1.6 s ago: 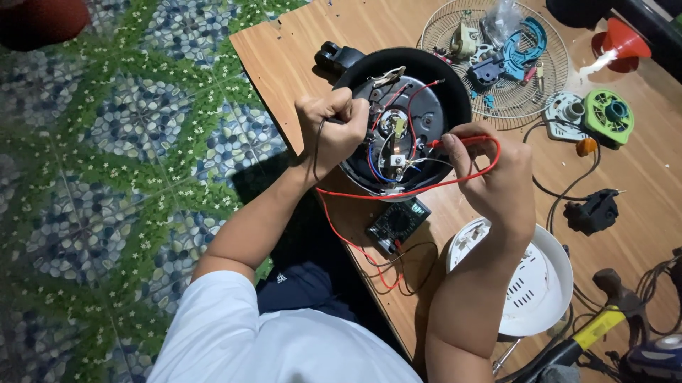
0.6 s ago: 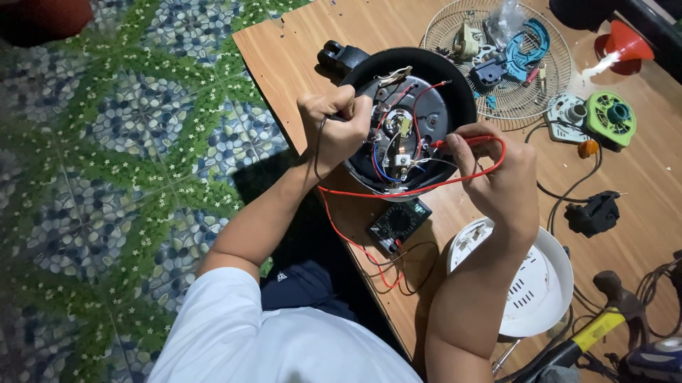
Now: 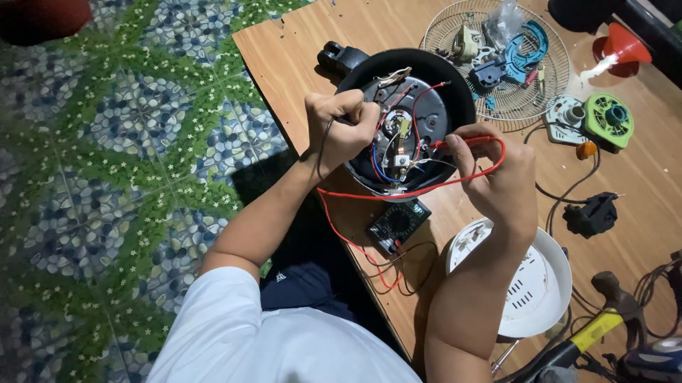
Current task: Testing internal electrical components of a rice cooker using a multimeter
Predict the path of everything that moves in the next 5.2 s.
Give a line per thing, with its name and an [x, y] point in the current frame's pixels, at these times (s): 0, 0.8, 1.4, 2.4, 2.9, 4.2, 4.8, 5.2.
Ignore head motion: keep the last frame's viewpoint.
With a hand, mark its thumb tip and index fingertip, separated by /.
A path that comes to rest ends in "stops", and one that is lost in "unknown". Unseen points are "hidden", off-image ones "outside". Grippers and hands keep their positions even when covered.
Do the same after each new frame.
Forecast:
red multimeter probe: [455, 143] [452, 141] [453, 143] [454, 141] [454, 143] [442, 154] [438, 157] [436, 158]
black multimeter probe: [347, 121] [346, 122] [350, 115] [353, 117] [353, 118] [359, 151] stops
left hand: [366, 98]/[338, 127] [368, 94]/[343, 127] [373, 86]/[356, 122] [369, 86]/[355, 123] [370, 86]/[356, 123] [378, 122]/[359, 156] [377, 125]/[357, 155] [372, 129]/[354, 157]
right hand: [455, 142]/[452, 137] [453, 142]/[452, 136] [454, 141]/[452, 134] [453, 141]/[453, 133] [454, 140]/[451, 136] [441, 150]/[436, 151] [438, 156]/[431, 155] [437, 153]/[431, 154]

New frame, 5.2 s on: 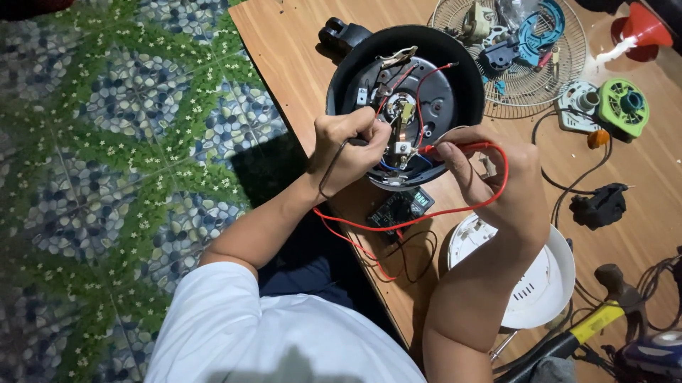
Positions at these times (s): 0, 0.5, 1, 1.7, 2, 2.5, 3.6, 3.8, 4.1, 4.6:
red multimeter probe: [443, 149] [443, 147] [444, 147] [454, 141] [451, 139] [463, 129] stops
black multimeter probe: [360, 140] [360, 144] [360, 143] [347, 145] [367, 140] [365, 139] [354, 140] stops
left hand: [376, 116]/[356, 147] [379, 117]/[353, 151] [378, 117]/[354, 148] [367, 111]/[344, 150] [396, 111]/[372, 144] [412, 139]/[382, 151] [396, 132]/[375, 148] stops
right hand: [445, 144]/[438, 145] [445, 146]/[440, 144] [447, 148]/[440, 143] [457, 137]/[453, 135] [456, 135]/[451, 133] [466, 127]/[466, 126] stops

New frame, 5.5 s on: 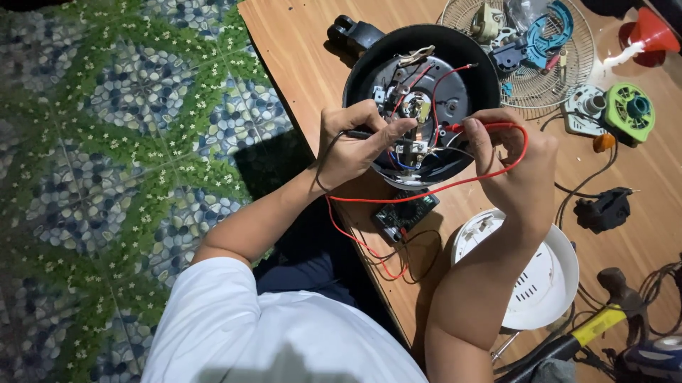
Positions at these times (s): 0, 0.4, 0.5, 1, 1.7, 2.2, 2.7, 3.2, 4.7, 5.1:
black multimeter probe: [361, 135] [362, 137] [362, 137] [361, 136] [360, 136] [360, 131] [357, 143] [358, 140] [360, 152] [357, 139]
left hand: [406, 128]/[392, 137] [408, 132]/[395, 139] [408, 132]/[394, 140] [406, 131]/[393, 140] [405, 130]/[396, 135] [407, 119]/[384, 141] [406, 127]/[382, 146] [406, 130]/[382, 147] [386, 121]/[379, 140] [378, 113]/[370, 132]
right hand: [469, 125]/[473, 122] [468, 126]/[472, 123] [471, 125]/[474, 124] [470, 127]/[473, 126] [467, 127]/[469, 125] [469, 124]/[466, 118] [467, 127]/[462, 123] [467, 128]/[462, 126] [475, 111]/[478, 112] [476, 110]/[478, 109]

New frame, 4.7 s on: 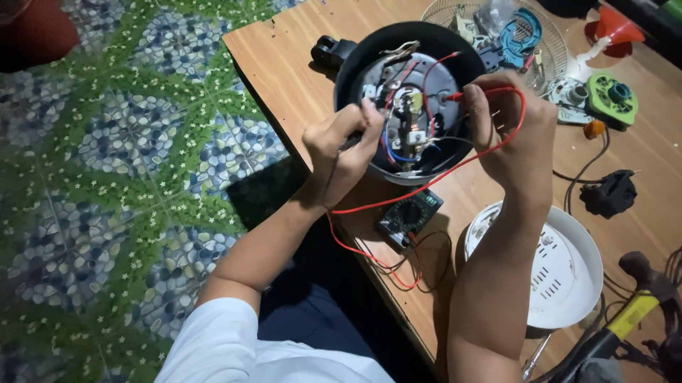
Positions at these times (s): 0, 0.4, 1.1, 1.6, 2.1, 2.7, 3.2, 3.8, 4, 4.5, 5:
black multimeter probe: [353, 139] [348, 125] [342, 120] [351, 121] [340, 122] [345, 121] [353, 120] [356, 119] stops
left hand: [377, 101]/[372, 123] [368, 94]/[361, 115] [364, 97]/[360, 113] [375, 99]/[370, 113] [364, 100]/[357, 116] [369, 98]/[364, 115] [375, 96]/[366, 112] [380, 98]/[373, 113] [380, 98]/[372, 113] [381, 91]/[375, 109] [384, 87]/[381, 106]

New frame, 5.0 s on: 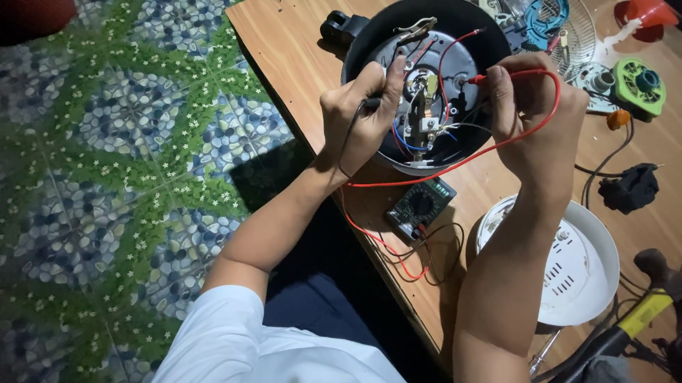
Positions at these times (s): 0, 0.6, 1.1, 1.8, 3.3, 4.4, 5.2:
black multimeter probe: [373, 103] [372, 104] [364, 99] [366, 12] outside outside outside
left hand: [402, 70]/[397, 90] [394, 69]/[387, 97] [397, 51]/[394, 83] outside/[386, 14] outside outside outside

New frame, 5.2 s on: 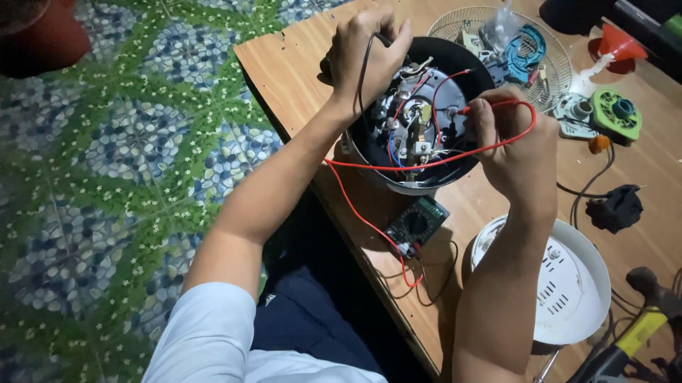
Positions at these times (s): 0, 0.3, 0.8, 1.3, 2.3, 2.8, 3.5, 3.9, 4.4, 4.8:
black multimeter probe: [385, 40] [380, 41] [379, 39] [379, 39] [380, 39] [379, 39] [380, 40] [373, 39] [368, 61] [355, 73]
left hand: [402, 23]/[386, 45] [399, 25]/[383, 49] [398, 22]/[384, 51] [398, 21]/[382, 50] [398, 22]/[383, 50] [399, 21]/[383, 50] [399, 21]/[384, 49] [395, 22]/[383, 52] [389, 39]/[376, 67] [371, 50]/[361, 77]

